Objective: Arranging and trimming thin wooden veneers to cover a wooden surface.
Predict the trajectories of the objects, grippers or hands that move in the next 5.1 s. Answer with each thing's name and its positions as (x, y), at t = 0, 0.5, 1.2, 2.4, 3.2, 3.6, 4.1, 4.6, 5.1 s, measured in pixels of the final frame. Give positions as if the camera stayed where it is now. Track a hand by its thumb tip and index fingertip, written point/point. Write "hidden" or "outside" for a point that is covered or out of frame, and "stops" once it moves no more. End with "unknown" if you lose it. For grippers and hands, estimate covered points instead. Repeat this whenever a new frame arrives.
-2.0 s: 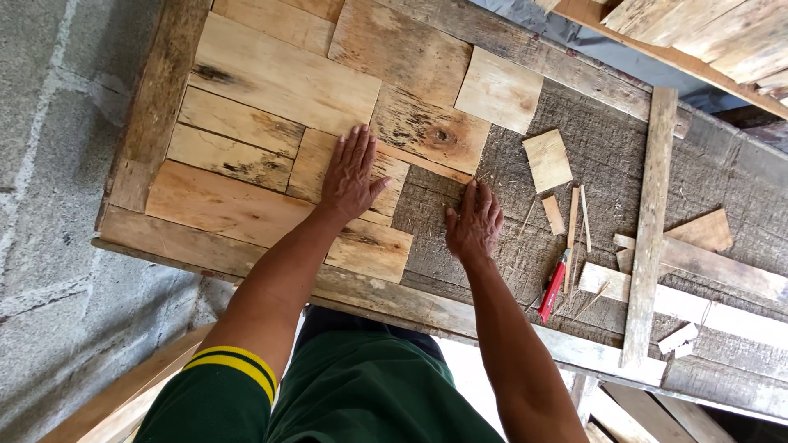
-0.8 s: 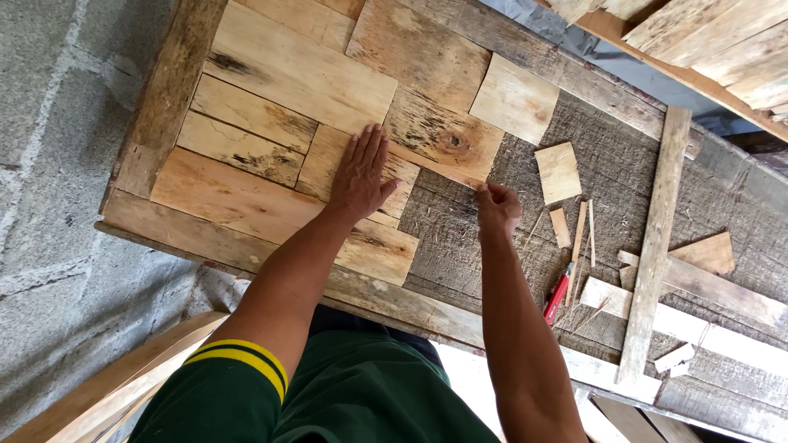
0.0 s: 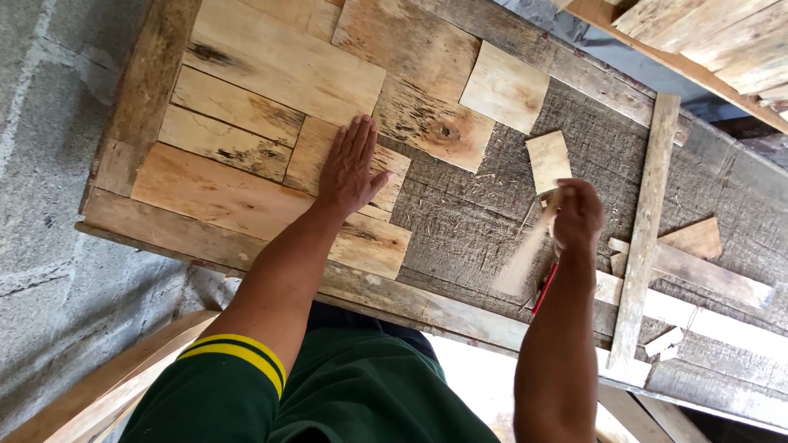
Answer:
narrow orange veneer strip: (527, 250) (520, 212) (490, 191) (432, 165) stops
left hand: (392, 171)/(373, 122) (393, 170)/(374, 121) (398, 172)/(373, 119) (400, 177)/(383, 133) (401, 178)/(380, 132) (401, 177)/(378, 141) (403, 177)/(379, 146) (382, 167)/(378, 144) (384, 169)/(385, 144)
right hand: (568, 188)/(556, 184) (540, 239)/(543, 229) (511, 212)/(512, 208) (472, 193)/(480, 184) (479, 183)/(480, 187) (479, 183)/(481, 187) (417, 184)/(416, 161) (390, 177)/(399, 142) (388, 174)/(397, 141)

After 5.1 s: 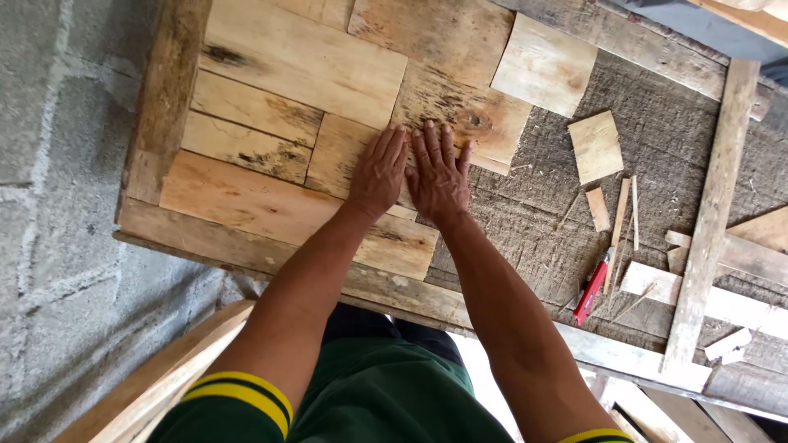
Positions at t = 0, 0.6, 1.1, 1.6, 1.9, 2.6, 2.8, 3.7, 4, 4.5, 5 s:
narrow orange veneer strip: (454, 154) (456, 153) (456, 155) (467, 155) (473, 158) (459, 154) (441, 146) (437, 144) (435, 142) (444, 142) (449, 145)
red utility knife: (593, 287) (593, 287) (593, 287) (593, 287) (615, 287) (448, 140) (437, 134) (432, 131) (433, 131) (445, 133) (456, 139)
left hand: (404, 160)/(405, 133) (401, 160)/(405, 133) (408, 163)/(406, 135) (413, 165)/(413, 135) (415, 169)/(416, 134) stops
right hand: (408, 167)/(417, 131) (410, 165)/(419, 128) (416, 163)/(421, 126) (578, 251)/(599, 237) (582, 288)/(606, 293) (446, 152)/(443, 133) (442, 146)/(435, 129) (457, 139)/(436, 124) (455, 138)/(435, 121) (462, 141)/(450, 129) (466, 147)/(459, 137)

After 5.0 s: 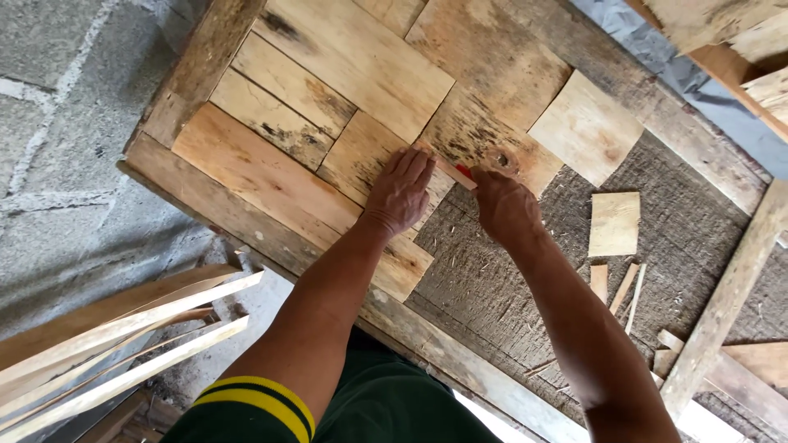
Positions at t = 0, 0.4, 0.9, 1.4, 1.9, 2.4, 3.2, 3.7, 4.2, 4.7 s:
narrow orange veneer strip: (462, 178) (469, 185) (479, 191) (476, 189) (471, 190) (470, 180) stops
red utility knife: (467, 172) (487, 181) (444, 111) (434, 113) (472, 103) (615, 293) outside outside outside (533, 442)
left hand: (429, 192)/(429, 155) (428, 197)/(430, 157) (429, 194)/(426, 162) (429, 194)/(426, 163) (428, 195)/(426, 165) (426, 193)/(426, 173) (424, 187)/(428, 162) (422, 176)/(422, 155) (421, 176)/(428, 152) (479, 266)/(494, 231)
right hand: (478, 185)/(474, 174) (495, 192)/(492, 172) (426, 139)/(434, 143) (422, 138)/(427, 142) (454, 135)/(454, 130) (573, 292)/(580, 290) (584, 417)/(610, 423) (553, 435)/(580, 440) (513, 434)/(530, 426) (503, 401)/(524, 404)

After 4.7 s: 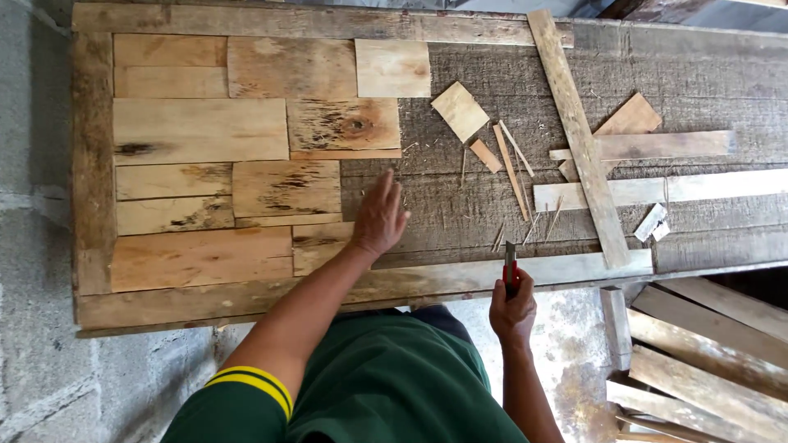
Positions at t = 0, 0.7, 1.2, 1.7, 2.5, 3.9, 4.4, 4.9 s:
red utility knife: (511, 271) (587, 247) (578, 250) (607, 219) (709, 184) (598, 161) (593, 160) (617, 134)
long weathered wooden slat: (577, 139) (577, 139) (577, 139) (576, 124) (620, 117) (665, 129) (657, 125) (670, 99)
wide orange-brown veneer sheet: (622, 124) (622, 124) (622, 124) (622, 124) (622, 124) (642, 139) (632, 145) (636, 147)
pale square veneer piece: (461, 112) (461, 112) (461, 112) (466, 101) (542, 99) stops
small orange veneer offcut: (485, 155) (485, 155) (487, 160) (489, 166) (512, 175) (541, 166) (532, 169) (531, 180)
thin tan veneer strip: (511, 172) (511, 172) (519, 178) (510, 172) (548, 150) (557, 161) stops
thin pale veneer sliver: (516, 148) (516, 148) (521, 151) (516, 147) (570, 148) (587, 177) (579, 180) (573, 152)
left hand: (407, 206)/(393, 174) (488, 178)/(466, 138) (528, 180)/(507, 146) (477, 140)/(434, 102) (563, 189)/(556, 151) (567, 213)/(540, 169) (556, 217)/(540, 177) (571, 227)/(569, 183)
right hand: (500, 281)/(514, 270) (583, 258)/(591, 243) (577, 263)/(582, 243) (583, 233)/(619, 214) (687, 210)/(723, 188) (607, 168)/(594, 152) (606, 166)/(589, 154) (630, 143)/(612, 131)

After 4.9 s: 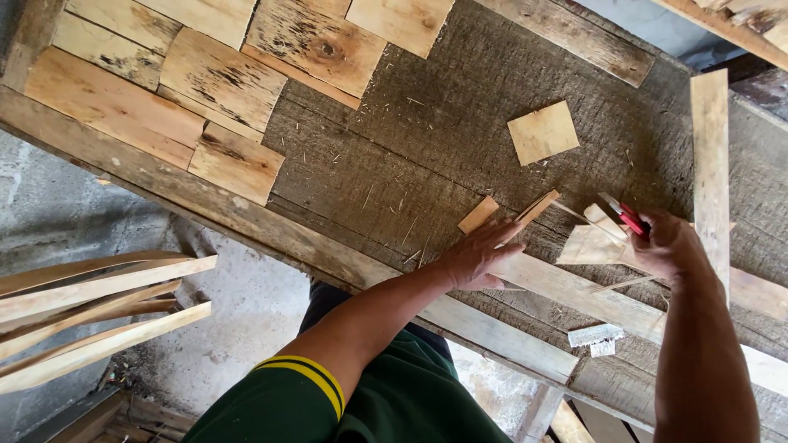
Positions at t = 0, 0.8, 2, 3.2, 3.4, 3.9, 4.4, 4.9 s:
red utility knife: (629, 218) hidden (462, 245) (388, 211) (389, 233) (383, 227) (376, 214) (377, 184)
long weathered wooden slat: (712, 209) (651, 228) stops
wide orange-brown veneer sheet: (640, 244) (676, 296) (381, 180) (379, 198) (381, 203) (384, 210) (377, 200) (377, 174)
thin tan veneer strip: (532, 212) (512, 220) stops
left hand: (506, 287)/(526, 239) (521, 226)/(524, 226) (311, 134)/(314, 126) (331, 158)/(334, 134) (331, 161)/(334, 130) (326, 164)/(331, 136) (317, 152)/(321, 145) (267, 109)/(272, 103)
right hand: (636, 236)/(627, 212) (765, 348)/(783, 300) (441, 227)/(466, 215) (367, 224)/(401, 191) (368, 249)/(412, 196) (370, 243)/(409, 196) (366, 231)/(396, 180) (366, 203)/(394, 152)

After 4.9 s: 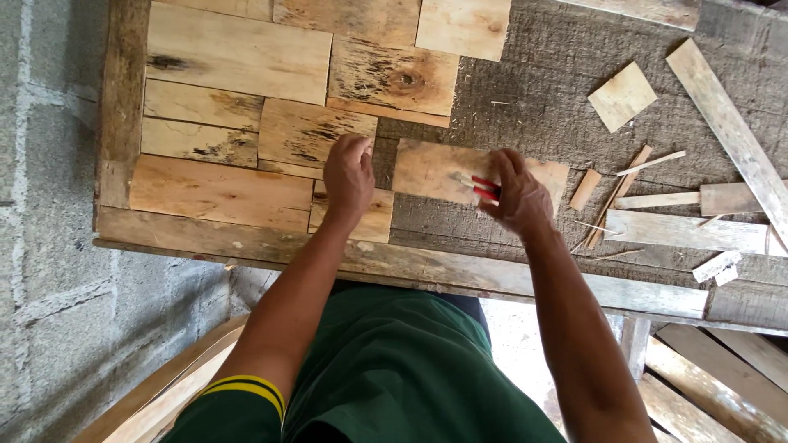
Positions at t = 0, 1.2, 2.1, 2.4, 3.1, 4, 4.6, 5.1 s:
red utility knife: (485, 188) (462, 156) (462, 157) (461, 156) (494, 174) (526, 185) (547, 196) (710, 198)
wide orange-brown veneer sheet: (480, 178) (458, 150) stops
left hand: (367, 147)/(367, 139) (373, 156)/(376, 137) (387, 169)/(376, 137) (387, 169)/(376, 137) (353, 146)/(358, 117) (372, 191)/(360, 163) (463, 243)/(459, 206) (478, 248)/(476, 204)
right hand: (479, 209)/(496, 153) (460, 187)/(470, 128) (456, 188)/(467, 131) (456, 187)/(467, 130) (481, 192)/(508, 150) (508, 198)/(539, 177) (529, 202)/(561, 183) (706, 204)/(711, 209)

